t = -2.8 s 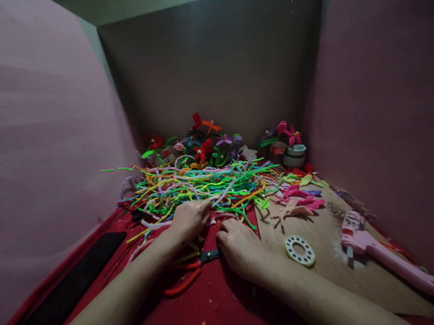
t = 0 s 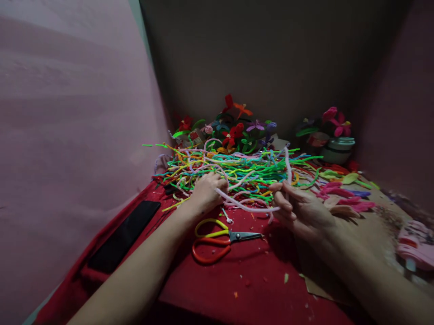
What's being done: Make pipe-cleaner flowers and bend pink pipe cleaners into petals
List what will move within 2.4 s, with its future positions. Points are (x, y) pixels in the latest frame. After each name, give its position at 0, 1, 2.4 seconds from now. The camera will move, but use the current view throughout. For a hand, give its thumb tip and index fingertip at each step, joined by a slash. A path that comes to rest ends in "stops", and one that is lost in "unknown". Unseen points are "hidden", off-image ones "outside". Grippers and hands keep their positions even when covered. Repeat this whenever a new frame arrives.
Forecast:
left hand: (227, 189)/(225, 190) (254, 199)/(256, 198) (225, 179)/(227, 179)
right hand: (281, 183)/(273, 188) (258, 206)/(252, 216) (259, 204)/(251, 213)

